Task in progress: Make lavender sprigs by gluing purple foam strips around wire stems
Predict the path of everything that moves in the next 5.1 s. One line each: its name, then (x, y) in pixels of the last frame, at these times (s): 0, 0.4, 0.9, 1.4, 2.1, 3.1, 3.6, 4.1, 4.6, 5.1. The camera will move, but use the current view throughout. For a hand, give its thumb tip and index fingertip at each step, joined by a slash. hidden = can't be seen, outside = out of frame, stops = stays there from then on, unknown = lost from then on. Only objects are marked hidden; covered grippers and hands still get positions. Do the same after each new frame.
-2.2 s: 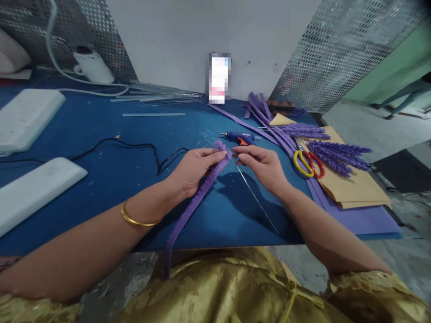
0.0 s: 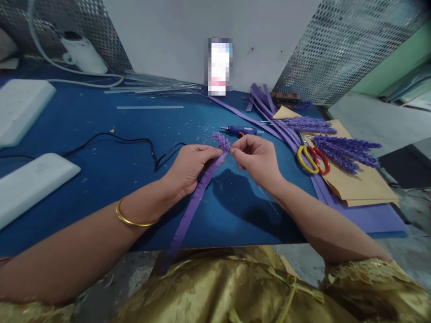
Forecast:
right hand: (231, 151)/(235, 154) (235, 153)/(233, 161) (233, 155)/(224, 158) (229, 153)/(227, 153) (231, 158)/(223, 160) (226, 156)/(226, 154) (229, 153)/(231, 151) (237, 153)/(229, 157) (231, 157)/(223, 161) (228, 156)/(227, 153)

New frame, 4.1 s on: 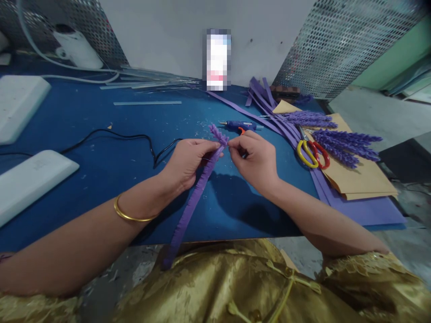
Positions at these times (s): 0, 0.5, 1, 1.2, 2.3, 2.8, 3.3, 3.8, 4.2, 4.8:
lavender sprig on wire with trailing purple strip: (222, 144) (217, 147) (217, 144) (217, 143) (215, 144) (218, 142) (221, 143) (225, 146) (254, 126) (235, 142)
left hand: (224, 146)/(223, 150) (226, 144)/(217, 152) (222, 143)/(218, 149) (222, 144)/(218, 148) (221, 147)/(215, 155) (225, 144)/(219, 150) (229, 144)/(223, 148) (235, 150)/(228, 155) (232, 156)/(228, 159) (230, 140)/(227, 156)
right hand: (236, 148)/(227, 152) (230, 151)/(222, 156) (227, 150)/(225, 148) (227, 151)/(226, 148) (231, 155)/(223, 157) (230, 142)/(228, 144) (224, 144)/(228, 144) (227, 147)/(225, 144) (257, 121)/(252, 115) (238, 138)/(236, 136)

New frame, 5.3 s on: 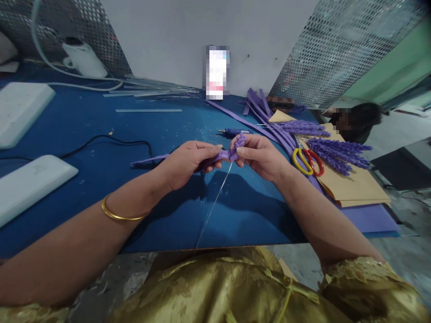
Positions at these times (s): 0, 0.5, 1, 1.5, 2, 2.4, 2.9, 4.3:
left hand: (228, 149)/(223, 165) (225, 147)/(225, 153) (222, 135)/(214, 158) (227, 161)/(225, 170) (228, 156)/(228, 166) (226, 156)/(228, 168) (230, 153)/(227, 168) (231, 160)/(225, 167)
right hand: (235, 151)/(235, 152) (237, 148)/(236, 151) (233, 153)/(233, 156) (233, 153)/(235, 161) (228, 151)/(237, 158) (227, 147)/(237, 155) (224, 145)/(239, 156) (227, 155)/(223, 152)

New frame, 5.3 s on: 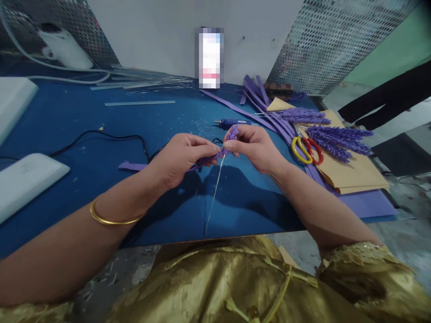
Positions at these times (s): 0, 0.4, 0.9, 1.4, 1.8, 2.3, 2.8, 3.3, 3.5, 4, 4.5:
lavender sprig on wire with trailing purple strip: (226, 148) (226, 141) (211, 135) (211, 133) (210, 136) (211, 135) (206, 136) (212, 134) (209, 136) (212, 132) (213, 133)
left hand: (222, 151)/(222, 157) (224, 154)/(221, 162) (215, 138)/(213, 143) (217, 132)/(212, 141) (216, 142)/(212, 144) (215, 135)/(216, 136) (221, 135)/(213, 139) (208, 132)/(207, 131) (203, 131)/(204, 142) (213, 135)/(207, 151) (203, 125)/(197, 137)
right hand: (220, 145)/(229, 148) (214, 142)/(230, 150) (216, 136)/(220, 148) (216, 145)/(219, 152) (213, 151)/(215, 158) (215, 146)/(218, 152) (214, 152)/(215, 158) (220, 144)/(219, 150) stops

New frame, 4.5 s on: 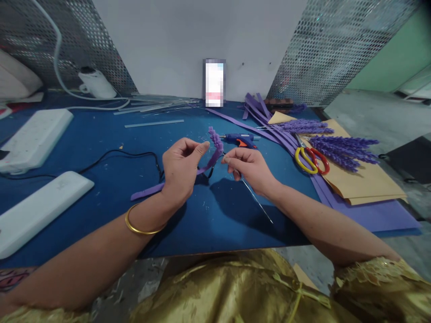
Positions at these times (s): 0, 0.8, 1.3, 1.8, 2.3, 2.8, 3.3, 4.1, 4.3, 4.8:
lavender sprig on wire with trailing purple strip: (218, 149) (218, 148) (212, 151) (213, 150) (214, 149) (212, 152) (241, 127) (217, 154) (215, 156) (210, 157)
left hand: (210, 142)/(204, 153) (220, 145)/(219, 159) (226, 153)/(215, 158) (226, 153)/(216, 157) (227, 155)/(217, 155) (223, 147)/(215, 151) (229, 163)/(226, 161) (226, 150)/(220, 154) (226, 151)/(219, 156) (222, 151)/(218, 157)
right hand: (224, 159)/(225, 164) (226, 157)/(225, 163) (220, 165)/(220, 170) (221, 165)/(221, 169) (222, 163)/(221, 168) (223, 164)/(221, 168) (247, 134)/(244, 138) (228, 159)/(226, 164) (226, 162)/(225, 166) (245, 138)/(254, 145)

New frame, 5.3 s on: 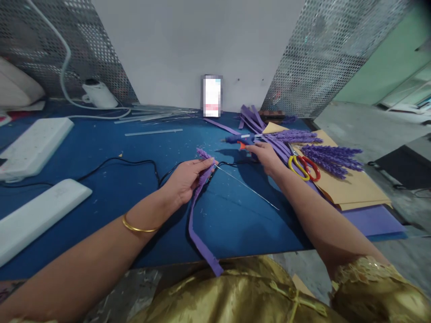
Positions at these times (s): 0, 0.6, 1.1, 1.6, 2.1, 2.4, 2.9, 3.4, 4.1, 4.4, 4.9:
lavender sprig on wire with trailing purple strip: (209, 165) (201, 158) stops
blue hot glue gun: (242, 140) (263, 136) (234, 167) (231, 170) (231, 170) (231, 170) (230, 171) (229, 173) (228, 176) stops
left hand: (219, 159)/(217, 162) (208, 149)/(205, 153) stops
right hand: (245, 146)/(249, 149) (257, 147)/(251, 152) (231, 177)/(237, 177) (229, 179)/(236, 177) (229, 179)/(236, 177) (228, 180)/(236, 178) (228, 182)/(236, 179) (226, 184)/(235, 180) (226, 186)/(234, 183) stops

